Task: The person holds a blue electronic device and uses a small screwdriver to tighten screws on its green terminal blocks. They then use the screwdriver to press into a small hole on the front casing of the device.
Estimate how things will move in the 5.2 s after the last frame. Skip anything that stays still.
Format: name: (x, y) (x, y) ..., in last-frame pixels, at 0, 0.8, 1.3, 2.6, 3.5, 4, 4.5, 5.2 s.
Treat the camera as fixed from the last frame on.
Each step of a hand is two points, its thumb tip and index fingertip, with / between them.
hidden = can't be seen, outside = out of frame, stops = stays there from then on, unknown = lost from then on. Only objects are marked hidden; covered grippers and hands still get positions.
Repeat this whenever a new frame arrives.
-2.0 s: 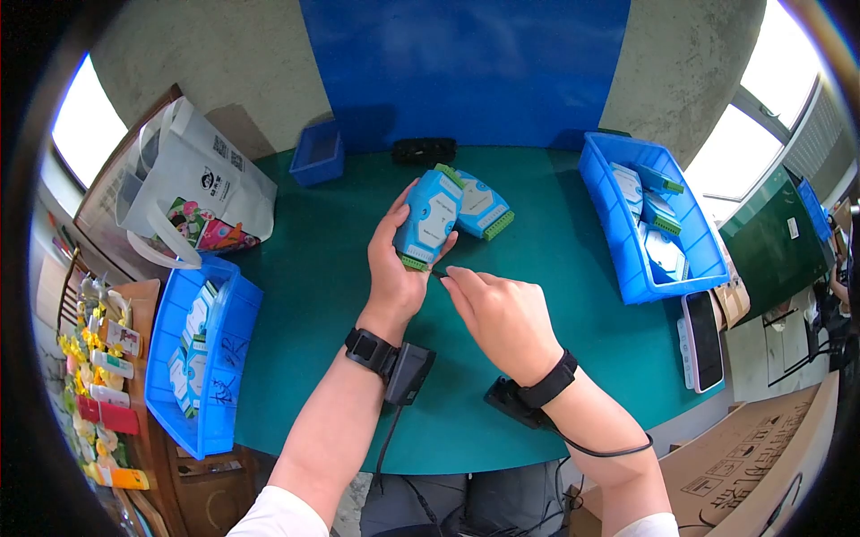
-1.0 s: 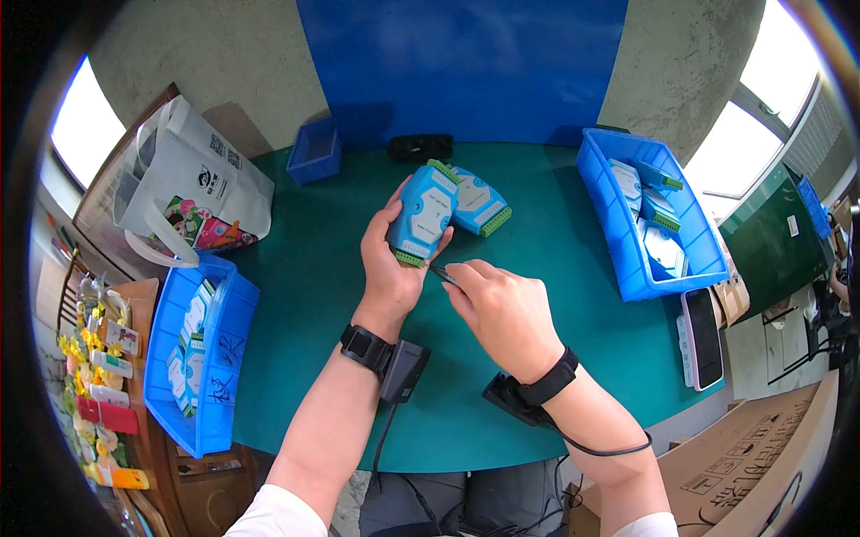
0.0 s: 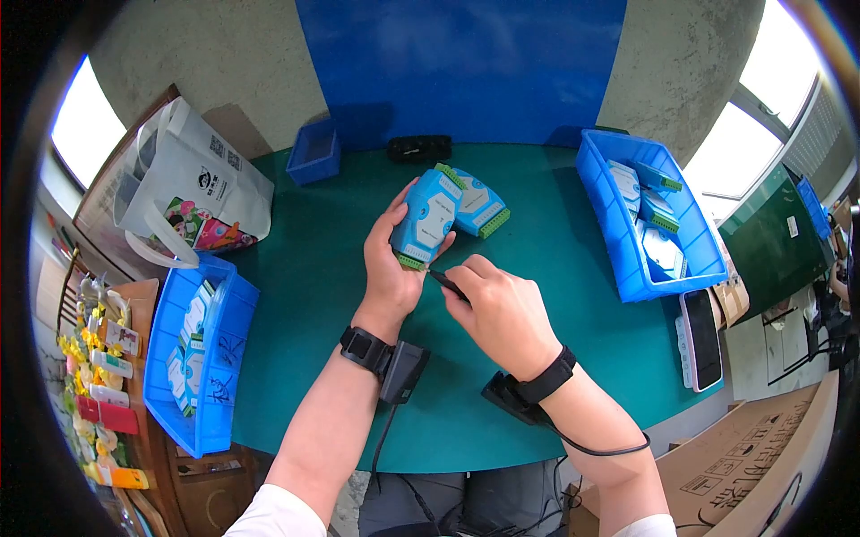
small black screwdriver: (453, 287) (457, 287) (466, 265) (438, 278) (453, 280) (445, 277) (445, 277) (450, 282)
left hand: (400, 205)/(419, 181) (392, 205)/(413, 180) (380, 206)/(404, 191) (393, 209)/(425, 200) (396, 207)/(426, 202) (393, 208)/(432, 200) stops
right hand: (450, 294)/(456, 283) (455, 296)/(459, 272) (456, 277)/(454, 249) (459, 288)/(446, 278) (449, 291)/(443, 275) (452, 286)/(447, 273) (452, 292)/(447, 279) (458, 287)/(448, 278)

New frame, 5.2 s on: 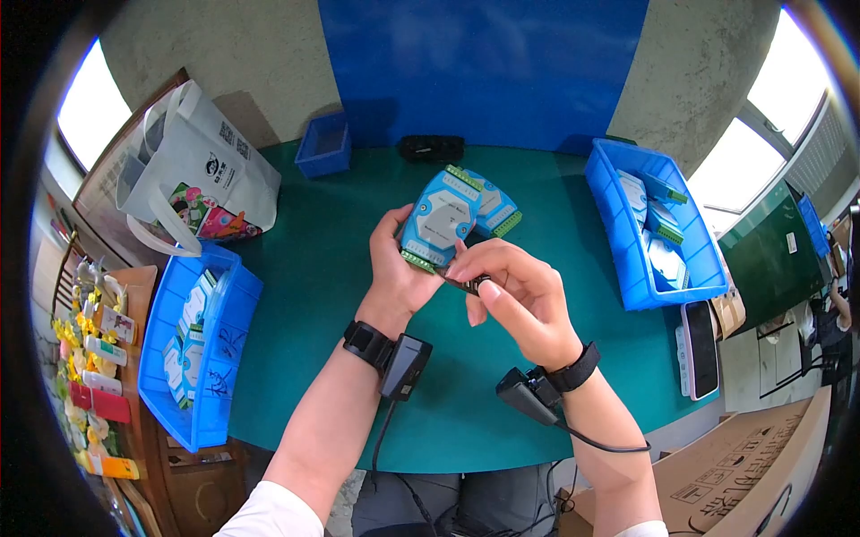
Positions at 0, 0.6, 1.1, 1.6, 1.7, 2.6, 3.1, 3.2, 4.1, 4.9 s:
right hand: (476, 289)/(465, 279) (469, 292)/(459, 282) (476, 288)/(459, 272) (459, 301)/(478, 289) (458, 299)/(482, 286) (484, 286)/(460, 276) (473, 292)/(460, 280) (471, 294)/(461, 281) (459, 316)/(464, 297) (465, 285)/(472, 270)

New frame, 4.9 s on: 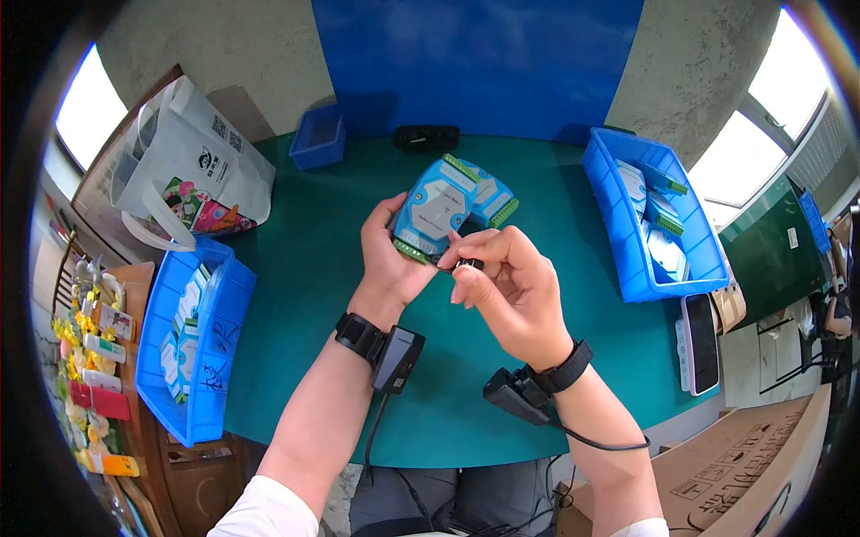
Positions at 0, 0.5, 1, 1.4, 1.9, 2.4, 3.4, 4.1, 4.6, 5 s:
small black screwdriver: (466, 264) (463, 259) (479, 237) (474, 242) (470, 245) (469, 259) (470, 263) (470, 261) (479, 253) (480, 255)
right hand: (455, 275)/(463, 259) (463, 265)/(467, 251) (501, 231)/(506, 224) (489, 241)/(492, 227) (479, 249)/(482, 227) (461, 268)/(483, 256) (453, 278)/(455, 259) (453, 272)/(464, 247) (483, 260)/(475, 207) (484, 260)/(474, 207)

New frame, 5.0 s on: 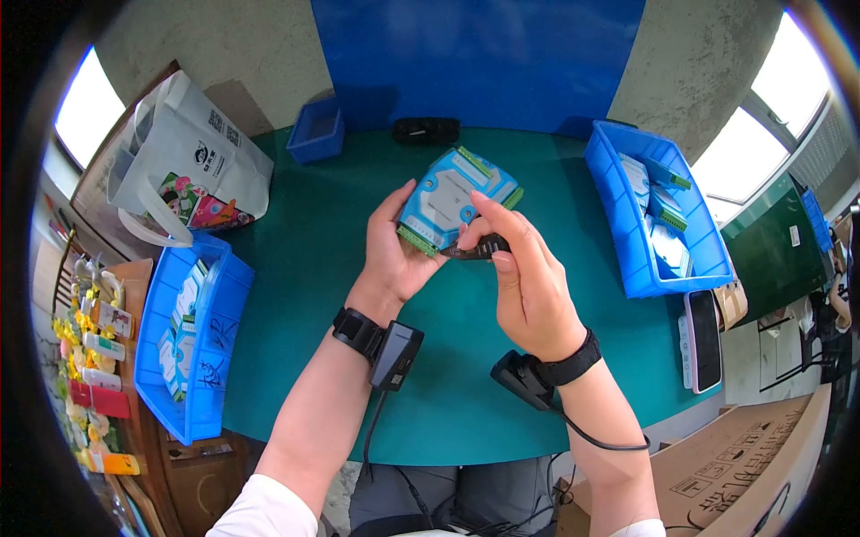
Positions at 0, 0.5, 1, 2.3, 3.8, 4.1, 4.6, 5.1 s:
blue electronic module with green terminal blocks: (445, 201) (451, 209) (451, 208) (427, 190) (455, 206) (455, 192) (424, 206) (423, 207)
small black screwdriver: (481, 248) (466, 268) (468, 270) (484, 245) (559, 193) (556, 191) (534, 225) (497, 257)
left hand: (408, 183)/(447, 180) (419, 188)/(457, 189) (417, 186)/(455, 187) (384, 178)/(421, 166) (408, 222)/(449, 166) (373, 170)/(452, 160) (370, 169)/(447, 178) (374, 171)/(442, 165)
right hand: (485, 254)/(474, 199) (458, 282)/(444, 246) (450, 282)/(462, 257) (497, 225)/(523, 251) (635, 187)/(589, 196) (637, 187)/(595, 180) (611, 195)/(571, 162) (536, 257)/(507, 205)

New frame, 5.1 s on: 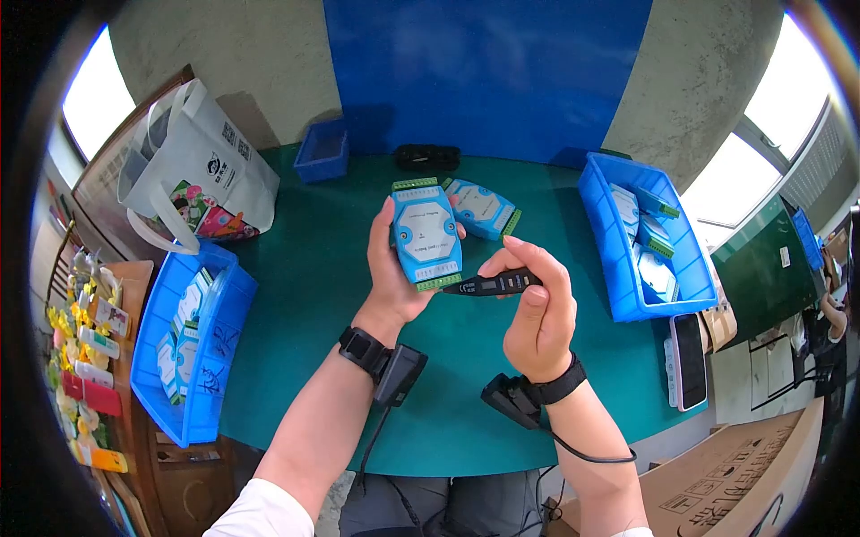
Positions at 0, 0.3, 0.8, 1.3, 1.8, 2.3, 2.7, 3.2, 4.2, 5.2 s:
small black screwdriver: (494, 283) (486, 289) (481, 288) (480, 287) (475, 288) (466, 290) (469, 285) (483, 281) (478, 284) (475, 292)
left hand: (382, 197)/(445, 195) (403, 201)/(461, 206) (403, 201)/(465, 211) (395, 200)/(458, 207) (390, 199)/(449, 203) (387, 199)/(447, 205) (389, 200)/(449, 206) (384, 200)/(442, 200) (398, 199)/(453, 206) (404, 198)/(458, 205)
right hand: (529, 284)/(505, 237) (512, 291)/(491, 253) (486, 289)/(490, 263) (472, 292)/(496, 269) (458, 298)/(488, 272) (454, 303)/(466, 272) (457, 295)/(472, 272) (482, 293)/(494, 231) (478, 292)/(501, 214) (471, 307)/(465, 253)

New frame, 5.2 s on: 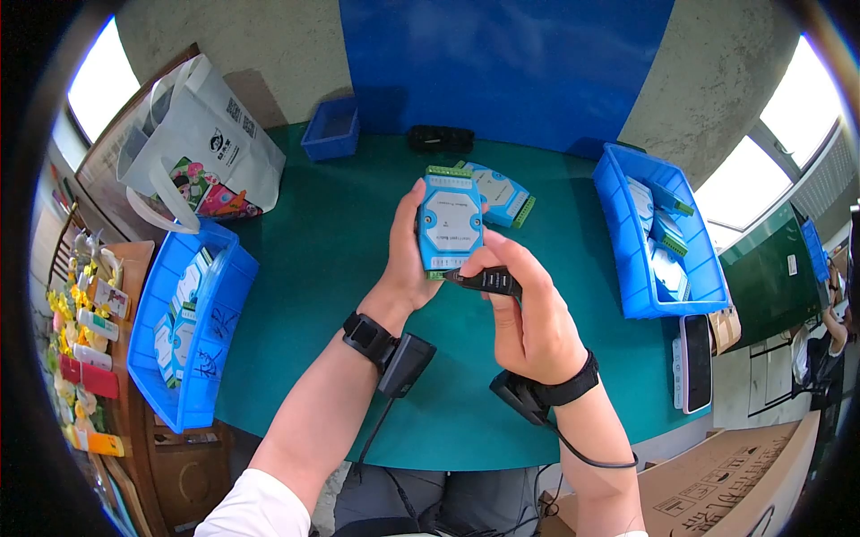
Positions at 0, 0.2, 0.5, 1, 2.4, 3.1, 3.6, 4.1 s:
small black screwdriver: (489, 281) (492, 284) (489, 286) (487, 279) (506, 279) (501, 266) (498, 273) (509, 279)
right hand: (484, 296)/(481, 237) (492, 293)/(493, 228) (487, 298)/(484, 229) (489, 292)/(486, 223) (486, 293)/(501, 251) (479, 275)/(502, 252) (474, 276)/(500, 255) (493, 278)/(519, 237)

